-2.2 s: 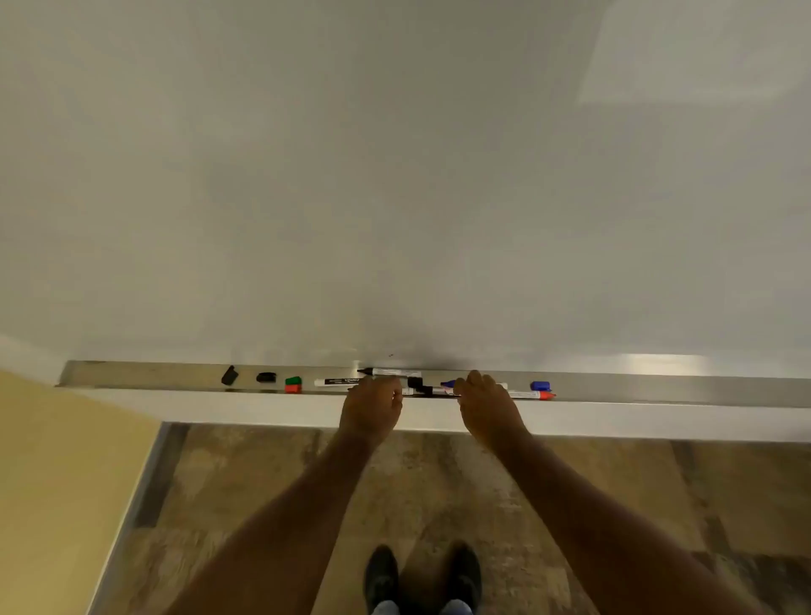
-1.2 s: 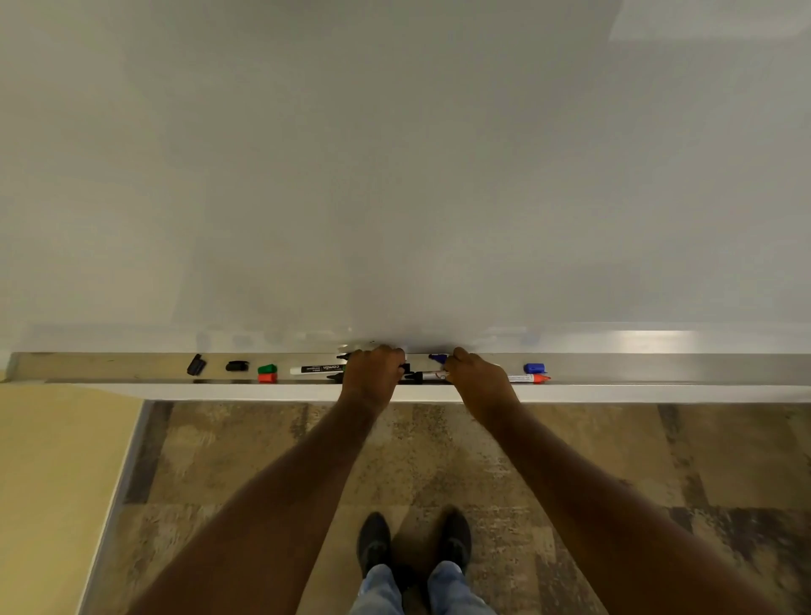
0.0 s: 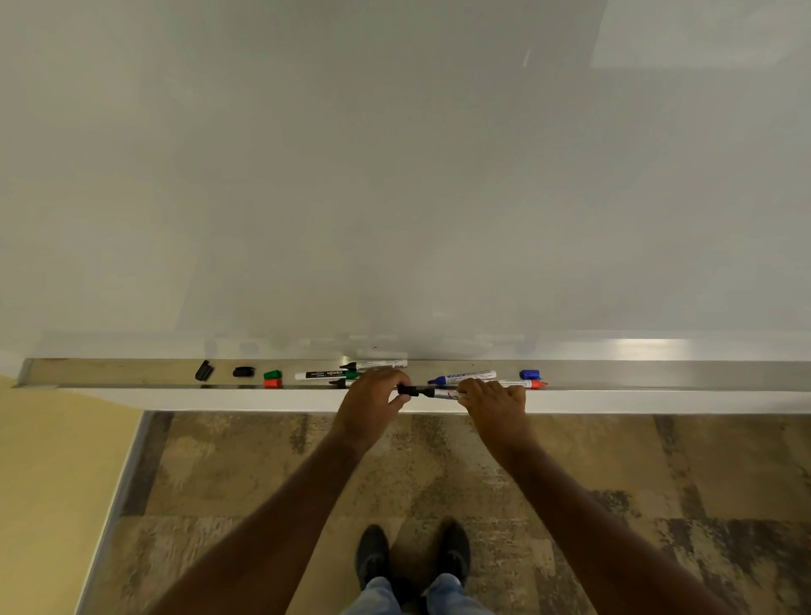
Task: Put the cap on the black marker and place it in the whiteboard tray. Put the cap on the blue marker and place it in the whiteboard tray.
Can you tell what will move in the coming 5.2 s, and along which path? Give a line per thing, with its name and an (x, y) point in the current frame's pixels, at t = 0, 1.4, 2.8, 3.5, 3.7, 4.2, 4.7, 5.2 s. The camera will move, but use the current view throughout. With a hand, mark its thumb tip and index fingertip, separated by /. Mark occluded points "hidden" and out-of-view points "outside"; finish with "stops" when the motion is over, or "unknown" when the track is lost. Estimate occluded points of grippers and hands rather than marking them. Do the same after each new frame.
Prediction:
black marker with white barrel: (446, 393) (416, 400) (442, 381) stops
black marker cap: (407, 389) (387, 378) hidden hidden hidden (415, 382) stops
blue marker with white barrel: (463, 378) (463, 378) (451, 372) (450, 367) (458, 380) (437, 407) (422, 402) (415, 400)
blue marker cap: (530, 374) (530, 374) (527, 373) (525, 371) (519, 370) (466, 381) (447, 373) (426, 384)
left hand: (407, 392)/(409, 385) (408, 389)/(383, 366) (435, 379)/(435, 377) (446, 375)/(446, 370) (449, 384)/(442, 378) (433, 392)/(425, 386) (431, 399)/(426, 388) (418, 392)/(411, 388)
right hand: (466, 411)/(460, 387) (418, 404)/(418, 405) (538, 374)/(530, 371) (537, 380)/(534, 370) (526, 374)/(525, 366) (469, 386)/(463, 371) (451, 374)/(453, 366) (427, 389)/(431, 374)

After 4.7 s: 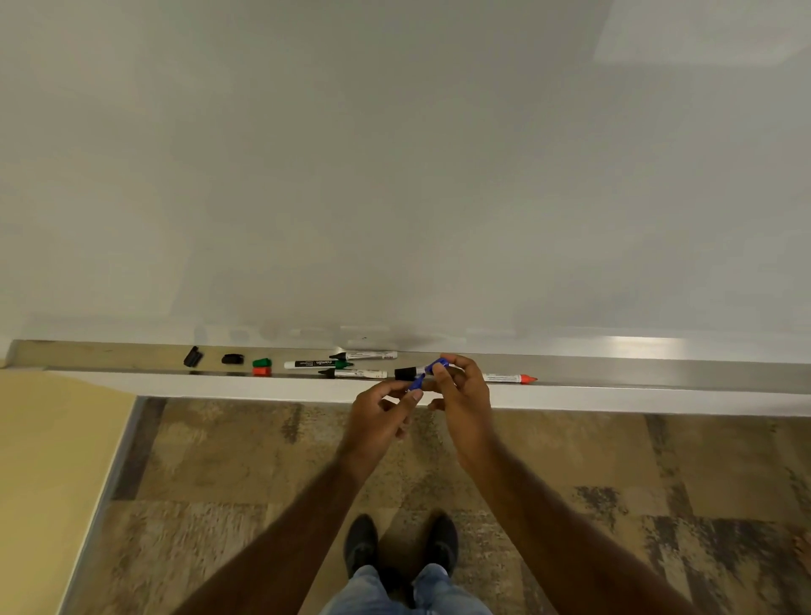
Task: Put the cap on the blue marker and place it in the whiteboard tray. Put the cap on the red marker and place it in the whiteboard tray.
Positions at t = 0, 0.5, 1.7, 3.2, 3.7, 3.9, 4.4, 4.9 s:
blue marker with white barrel: (409, 393) (402, 391) (400, 399) (438, 366) stops
blue marker cap: (436, 365) (413, 376) (381, 361) (412, 365) stops
red marker with white barrel: (506, 378) (506, 378) (506, 378) (495, 379) (457, 377) (450, 381) (445, 374) (423, 377)
red marker cap: (261, 372) (261, 372) (261, 372) (261, 372) (261, 372) (261, 371) (281, 377) (370, 377)
left hand: (418, 390)/(414, 379) (405, 383)/(399, 379) (385, 370)/(404, 376) (397, 367)/(401, 360) (278, 369)/(255, 368) (276, 372)/(248, 373) (296, 382)/(280, 370) (372, 383)/(366, 373)
right hand: (439, 366)/(441, 358) (414, 380)/(419, 366) (405, 410)/(412, 399) (493, 383)/(489, 374) (457, 387)/(459, 377) (450, 384)/(454, 376) (451, 375)/(449, 370) (429, 377)/(426, 376)

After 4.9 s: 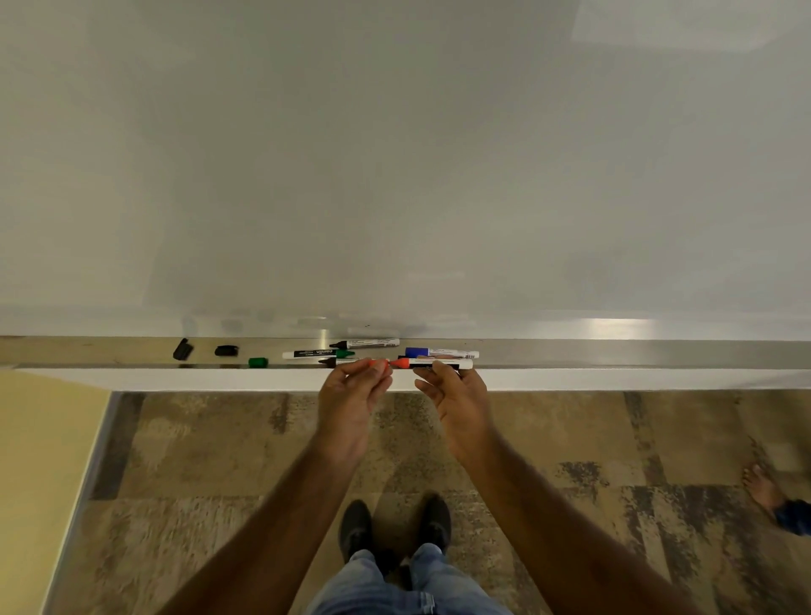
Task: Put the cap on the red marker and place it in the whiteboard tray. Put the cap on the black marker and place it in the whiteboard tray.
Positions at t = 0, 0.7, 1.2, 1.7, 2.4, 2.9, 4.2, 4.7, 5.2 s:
red marker with white barrel: (431, 364) (419, 376) (425, 367) (466, 349) (455, 346) stops
red marker cap: (378, 365) (381, 358) (386, 356) (437, 342) (428, 344) stops
black marker with white barrel: (351, 363) (351, 363) (351, 363) (351, 363) (351, 363) (361, 364) (396, 395) (390, 391) (382, 389)
black marker cap: (227, 350) (227, 350) (227, 350) (227, 350) (227, 350) (227, 350) (228, 355) (256, 358) (322, 370)
left hand: (380, 371)/(372, 361) (402, 362)/(371, 349) (399, 360)/(378, 348) (328, 372)/(327, 368) (336, 363)/(338, 353) (353, 364)/(351, 356) (229, 359)/(229, 356) (274, 355)/(274, 352) (335, 372)/(335, 359)
right hand: (438, 364)/(433, 362) (422, 373)/(416, 373) (430, 366)/(422, 365) (470, 351)/(467, 351) (471, 355)/(478, 349) (454, 371)/(454, 370) (409, 401)/(404, 390) (400, 396)/(396, 390) (390, 394)/(385, 382)

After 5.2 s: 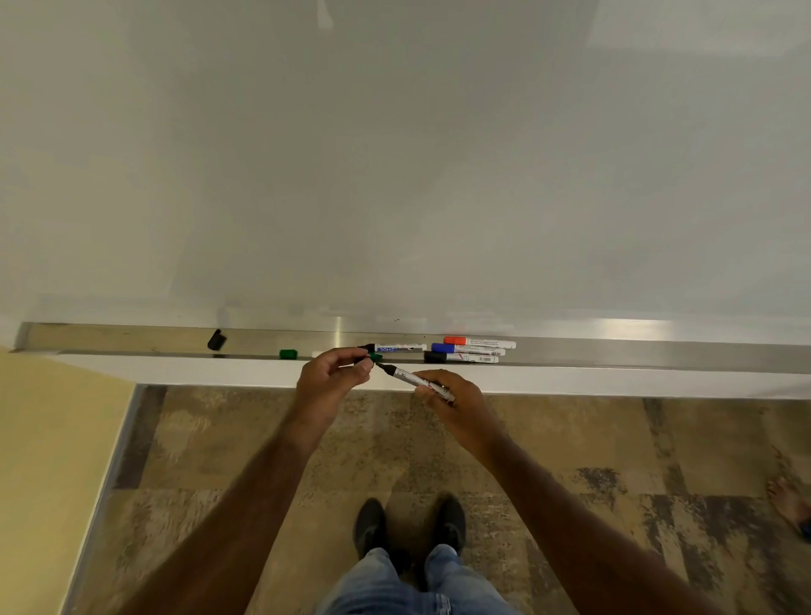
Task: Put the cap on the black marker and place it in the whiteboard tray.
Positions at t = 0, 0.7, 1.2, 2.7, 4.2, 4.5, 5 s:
black marker with white barrel: (414, 380) (416, 390) (419, 396) (362, 336) (403, 353) stops
black marker cap: (355, 361) (380, 373) (390, 376) (335, 336) (374, 347) stops
black marker with white barrel: (393, 347) (393, 347) (393, 347) (393, 347) (447, 380) (440, 380) (440, 376)
left hand: (366, 363)/(366, 351) (386, 376)/(371, 357) (414, 390)/(383, 365) (333, 335)/(325, 332) (313, 340)/(309, 340) (225, 344)/(204, 339) (226, 339)/(220, 343)
right hand: (420, 387)/(414, 375) (421, 398)/(416, 385) (422, 403)/(419, 390) (415, 373)/(407, 355) (462, 389)/(457, 383) stops

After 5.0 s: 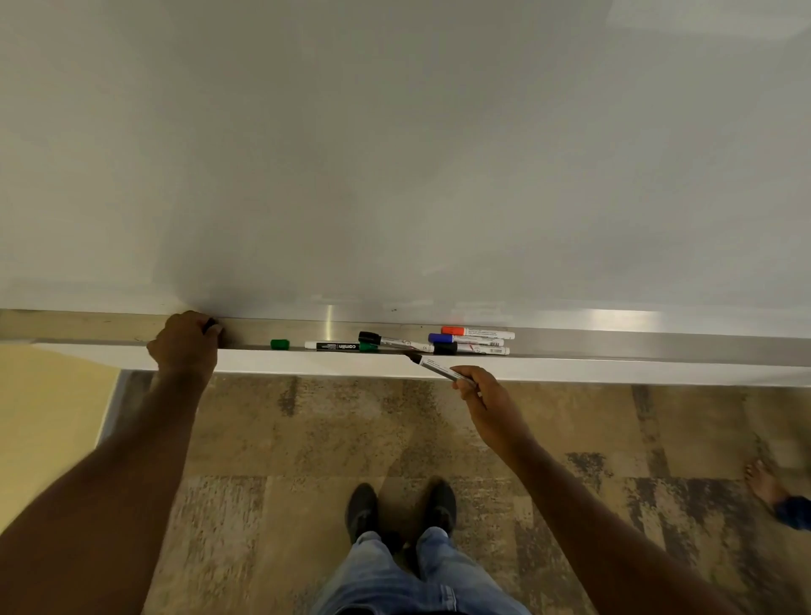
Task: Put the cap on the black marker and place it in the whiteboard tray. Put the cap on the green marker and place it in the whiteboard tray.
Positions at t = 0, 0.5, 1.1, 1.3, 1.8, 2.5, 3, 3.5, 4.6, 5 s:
black marker with white barrel: (438, 369) (426, 369) (413, 379) (408, 383) (399, 393) (396, 389) (394, 345) (389, 328) (389, 338) (389, 338)
black marker cap: (209, 326) (302, 352) (369, 370) (370, 369) (371, 365) (361, 372) (365, 339) (361, 324) (360, 334) (360, 334)
green marker with black label: (342, 346) (342, 346) (342, 346) (342, 346) (342, 346) (342, 346) hidden hidden (403, 390) (419, 406)
left hand: (214, 328)/(207, 332) (329, 351)/(327, 341) (380, 372)/(381, 361) (379, 369)/(379, 358) (400, 375)/(359, 347) (376, 376)/(356, 359) (364, 333)/(363, 332) (362, 327)/(361, 325) (392, 411)/(391, 405) (305, 353)/(295, 341)
right hand: (461, 381)/(454, 375) (451, 379)/(444, 373) (438, 385)/(427, 377) (432, 392)/(423, 382) (406, 410)/(407, 400) (408, 397)/(407, 395) (438, 368)/(441, 355) (457, 385)/(453, 375) (401, 397)/(400, 393) (414, 392)/(415, 395)

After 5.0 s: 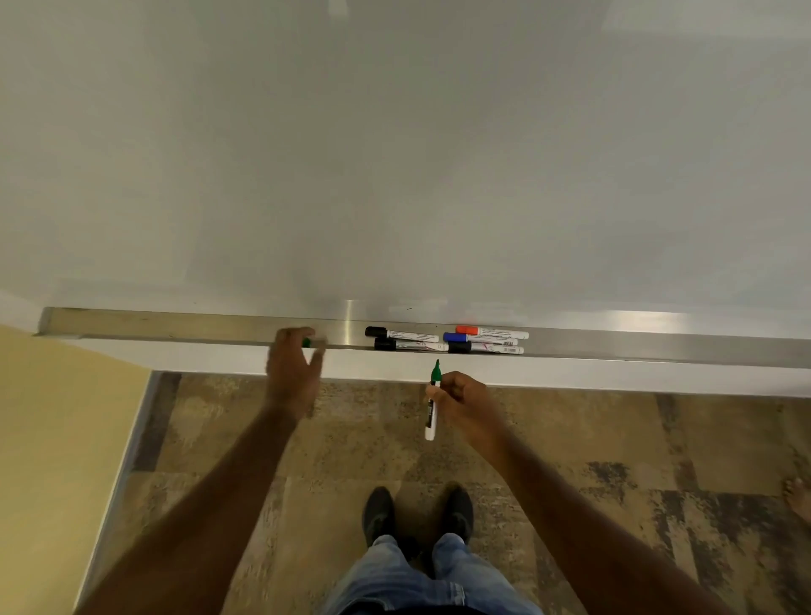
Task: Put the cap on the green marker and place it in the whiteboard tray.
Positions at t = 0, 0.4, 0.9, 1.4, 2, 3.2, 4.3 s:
green marker with black label: (433, 401) (452, 403) (432, 400) (434, 410) (428, 399) (401, 328) (409, 325)
green marker cap: (307, 342) (301, 343) (378, 382) (396, 396) (404, 378) (373, 325) (384, 325)
left hand: (325, 349)/(315, 337) (297, 354)/(297, 342) (376, 391)/(378, 382) (390, 401)/(394, 389) (411, 388)/(398, 362) (381, 325)/(365, 324) (378, 335)/(375, 329)
right hand: (428, 387)/(430, 390) (446, 392)/(439, 397) (427, 399)/(424, 395) (424, 407)/(421, 402) (420, 400)/(421, 392) (509, 367)/(511, 356) (516, 343)/(512, 350)

